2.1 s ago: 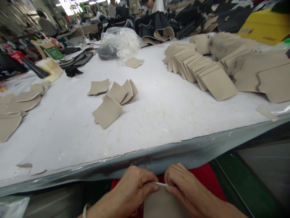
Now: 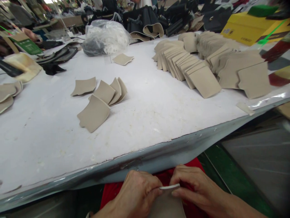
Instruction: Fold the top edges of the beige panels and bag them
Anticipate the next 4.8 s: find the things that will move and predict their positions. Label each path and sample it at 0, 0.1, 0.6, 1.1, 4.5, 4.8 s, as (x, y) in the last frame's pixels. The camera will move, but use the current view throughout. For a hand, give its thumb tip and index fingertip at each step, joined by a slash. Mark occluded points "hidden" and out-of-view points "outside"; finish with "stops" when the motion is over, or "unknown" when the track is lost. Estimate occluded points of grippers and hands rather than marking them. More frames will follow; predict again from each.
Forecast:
beige layered panel: (167, 204) (167, 205) (156, 203) (158, 204) (257, 80) (257, 80)
beige notched panel: (94, 113) (94, 113) (94, 113) (94, 113) (144, 190) (138, 198)
beige rectangular panel: (204, 81) (204, 81) (204, 81) (204, 81) (153, 169) (138, 182)
left hand: (163, 189)/(162, 200) (161, 191)/(160, 200) (147, 190)/(153, 194) (147, 194)/(139, 205) (139, 180)/(144, 182) (142, 182)/(145, 183)
right hand: (170, 189)/(175, 196) (171, 188)/(176, 197) (161, 191)/(155, 188) (162, 188)/(168, 205) (164, 177)/(154, 174) (154, 182)/(148, 183)

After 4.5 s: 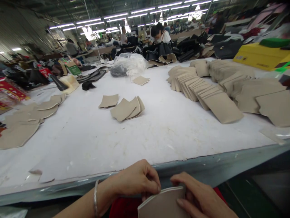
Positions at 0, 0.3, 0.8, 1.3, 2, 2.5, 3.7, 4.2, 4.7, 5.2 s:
beige notched panel: (162, 205) (157, 211) outside outside outside outside outside outside outside outside
beige rectangular panel: (168, 188) (152, 200) (161, 202) (170, 205) (170, 208) hidden hidden hidden hidden hidden
left hand: (157, 193)/(161, 197) (160, 195)/(162, 197) (157, 201)/(159, 204) (165, 190)/(167, 196) outside outside outside (178, 217)/outside (174, 214)/outside (183, 216)/outside
right hand: (181, 197)/(171, 191) (171, 199)/(165, 199) (167, 200)/(168, 207) outside (178, 211)/(173, 217) (178, 209)/outside (181, 211)/outside outside outside outside

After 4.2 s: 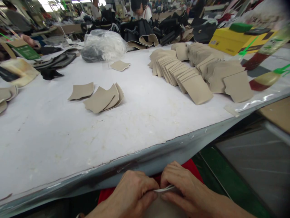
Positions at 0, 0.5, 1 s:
left hand: (156, 195)/(156, 205) (153, 193)/(157, 201) (161, 192)/(158, 202)

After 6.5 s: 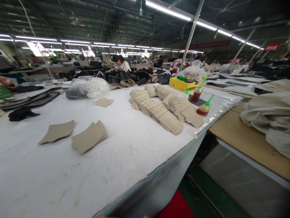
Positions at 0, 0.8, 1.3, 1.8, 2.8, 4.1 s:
beige notched panel: (87, 137) outside outside outside outside outside

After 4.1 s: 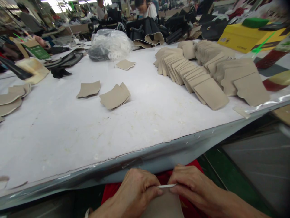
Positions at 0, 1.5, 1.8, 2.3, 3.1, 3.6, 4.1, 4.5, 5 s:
beige notched panel: (164, 204) (257, 70) (252, 87) stops
beige notched panel: (113, 97) (114, 94) (108, 94) (144, 121) (148, 188) (142, 194) (139, 195) (139, 212) (152, 208)
beige rectangular panel: (211, 93) (211, 93) (215, 91) (165, 122) (159, 169) (140, 182) (148, 187) (154, 192) (153, 185)
left hand: (162, 190)/(161, 198) (114, 107)/(109, 98) (106, 112)/(111, 114) (148, 143)/(152, 146) (145, 176)/(149, 181) (145, 178)/(148, 180) (144, 190)/(144, 189) (143, 185)/(145, 191) (145, 203)/(148, 199)
right hand: (171, 185)/(173, 195) outside (216, 106)/(214, 97) (150, 121)/(151, 129) (161, 188)/(163, 192) (158, 177)/(154, 179) (152, 181)/(153, 183) unknown

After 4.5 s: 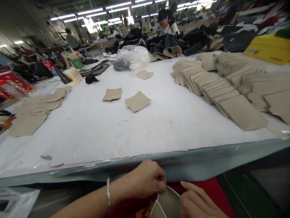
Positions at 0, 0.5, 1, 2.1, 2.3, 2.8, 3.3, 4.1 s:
beige notched panel: (158, 211) (170, 213) (171, 214) outside outside outside (193, 217) (179, 213)
beige rectangular panel: (169, 201) (170, 193) hidden hidden hidden hidden hidden hidden
left hand: (160, 189)/(162, 195) (163, 206)/(165, 204) (160, 198)/(163, 209) (183, 204)/(182, 216) (182, 203)/(181, 215) (179, 200)/(178, 212) (188, 203)/(189, 214) (169, 204)/(174, 206)

